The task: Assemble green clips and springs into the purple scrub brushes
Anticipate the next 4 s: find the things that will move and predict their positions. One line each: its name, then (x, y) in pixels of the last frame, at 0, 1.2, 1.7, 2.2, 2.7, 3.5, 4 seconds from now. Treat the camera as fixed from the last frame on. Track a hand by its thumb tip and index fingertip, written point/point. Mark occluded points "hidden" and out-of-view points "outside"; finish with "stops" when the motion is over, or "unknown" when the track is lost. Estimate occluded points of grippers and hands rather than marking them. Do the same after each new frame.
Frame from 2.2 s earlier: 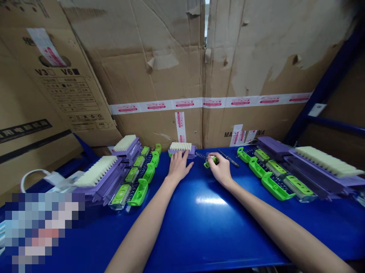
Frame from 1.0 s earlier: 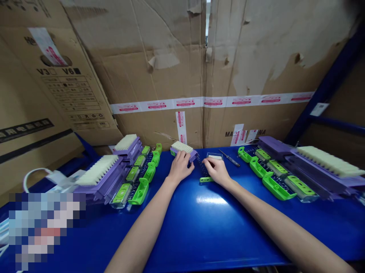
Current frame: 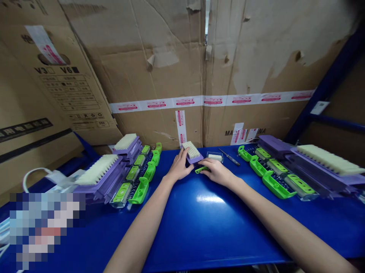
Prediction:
left hand: (192, 165)/(189, 148) (192, 166)/(191, 148) (193, 161)/(192, 149) (193, 162)/(192, 149) (193, 162)/(192, 149) (200, 162)/(190, 147) (202, 169)/(192, 150)
right hand: (201, 172)/(196, 164) (201, 170)/(198, 169) (200, 167)/(198, 167) (199, 166)/(203, 164) (202, 163)/(203, 163) (210, 159)/(210, 152) (214, 153)/(215, 148)

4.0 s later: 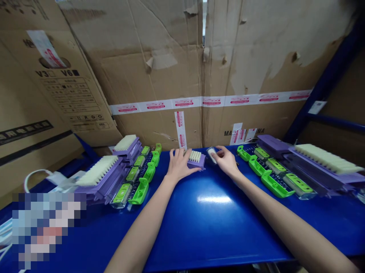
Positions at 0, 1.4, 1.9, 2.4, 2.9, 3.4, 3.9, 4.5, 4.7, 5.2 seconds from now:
small white and green brush insert: (213, 155) (213, 154) (208, 156) (207, 156) (206, 154) (205, 154) (207, 157) stops
left hand: (201, 169)/(192, 150) (192, 164)/(190, 152) (192, 164)/(190, 152) (193, 165)/(189, 155) (193, 164)/(187, 156) (190, 161)/(187, 155) (189, 161)/(189, 157) stops
right hand: (213, 153)/(214, 148) (215, 152)/(217, 151) (207, 155)/(207, 151) (205, 156)/(208, 152) (205, 158)/(205, 150) (209, 152)/(206, 146) (209, 149)/(202, 155) stops

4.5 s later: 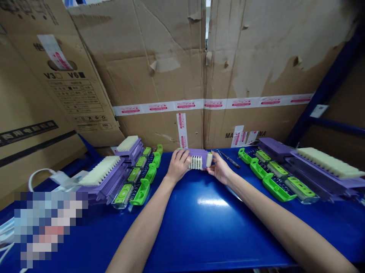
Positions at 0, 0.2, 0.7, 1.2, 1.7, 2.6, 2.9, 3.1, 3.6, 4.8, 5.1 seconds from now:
purple scrub brush: (195, 159) (194, 159) (195, 160) (195, 160) (189, 155) (188, 155) (195, 160) stops
small white and green brush insert: (209, 160) (208, 160) (209, 160) (209, 162) (201, 152) (200, 151) (208, 162) (207, 162) (208, 163) (210, 161) (209, 158)
left hand: (192, 164)/(192, 159) (192, 164)/(191, 159) (192, 164)/(191, 160) (192, 164)/(192, 160) (187, 161)/(185, 155) (186, 162)/(184, 154) (191, 167)/(192, 159) (191, 168)/(192, 160) (192, 168)/(192, 162) (194, 167)/(193, 156) (198, 168)/(191, 154)
right hand: (211, 152)/(205, 159) (209, 152)/(204, 158) (210, 152)/(205, 159) (210, 153)/(204, 159) (220, 148)/(213, 151) (215, 154)/(218, 144) (211, 155)/(216, 144) (209, 157)/(213, 146) (207, 162)/(208, 148) (208, 159)/(209, 150) (210, 157)/(213, 150)

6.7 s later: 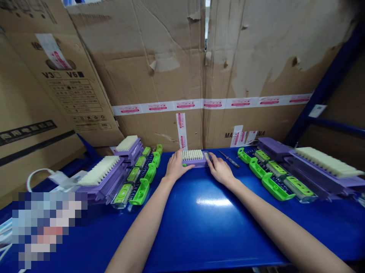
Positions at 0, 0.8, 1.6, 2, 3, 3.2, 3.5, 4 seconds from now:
green handle clip: (185, 165) (185, 165) (186, 165) (194, 168) (189, 166) stops
left hand: (193, 166)/(184, 149) (193, 166)/(184, 149) (193, 166)/(191, 152) (198, 169)/(199, 154) (198, 166)/(192, 153) stops
right hand: (209, 160)/(210, 153) (208, 160)/(209, 153) (206, 161)/(205, 149) (201, 167)/(198, 153) (203, 163)/(202, 150) (204, 162)/(203, 150) (210, 157)/(210, 147) (205, 163)/(207, 148)

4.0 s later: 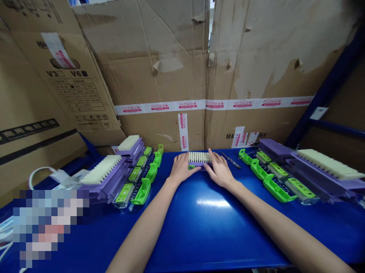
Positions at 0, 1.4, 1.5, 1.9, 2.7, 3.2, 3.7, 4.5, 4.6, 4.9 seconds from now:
right hand: (206, 163)/(208, 149) (203, 170)/(203, 153) (203, 170)/(203, 153) (203, 172)/(201, 154) (207, 170)/(201, 154) stops

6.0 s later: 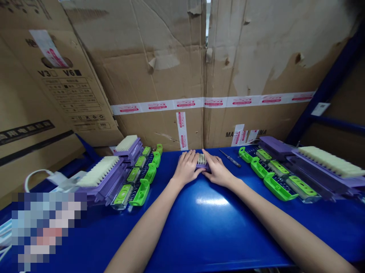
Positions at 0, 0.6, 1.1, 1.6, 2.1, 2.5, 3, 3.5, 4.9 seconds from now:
left hand: (204, 169)/(200, 155) (203, 169)/(200, 156) (197, 167)/(187, 149) (195, 165)/(185, 150) (196, 165)/(188, 151) (196, 165)/(189, 151) (195, 165)/(185, 145) (196, 164)/(184, 146) (186, 155)/(179, 147)
right hand: (204, 171)/(202, 149) (204, 170)/(203, 149) (204, 170)/(204, 147) (205, 170)/(204, 147) (205, 169)/(204, 148) (206, 169)/(205, 147) (207, 169)/(205, 147) (209, 161)/(210, 145) (231, 153)/(232, 152)

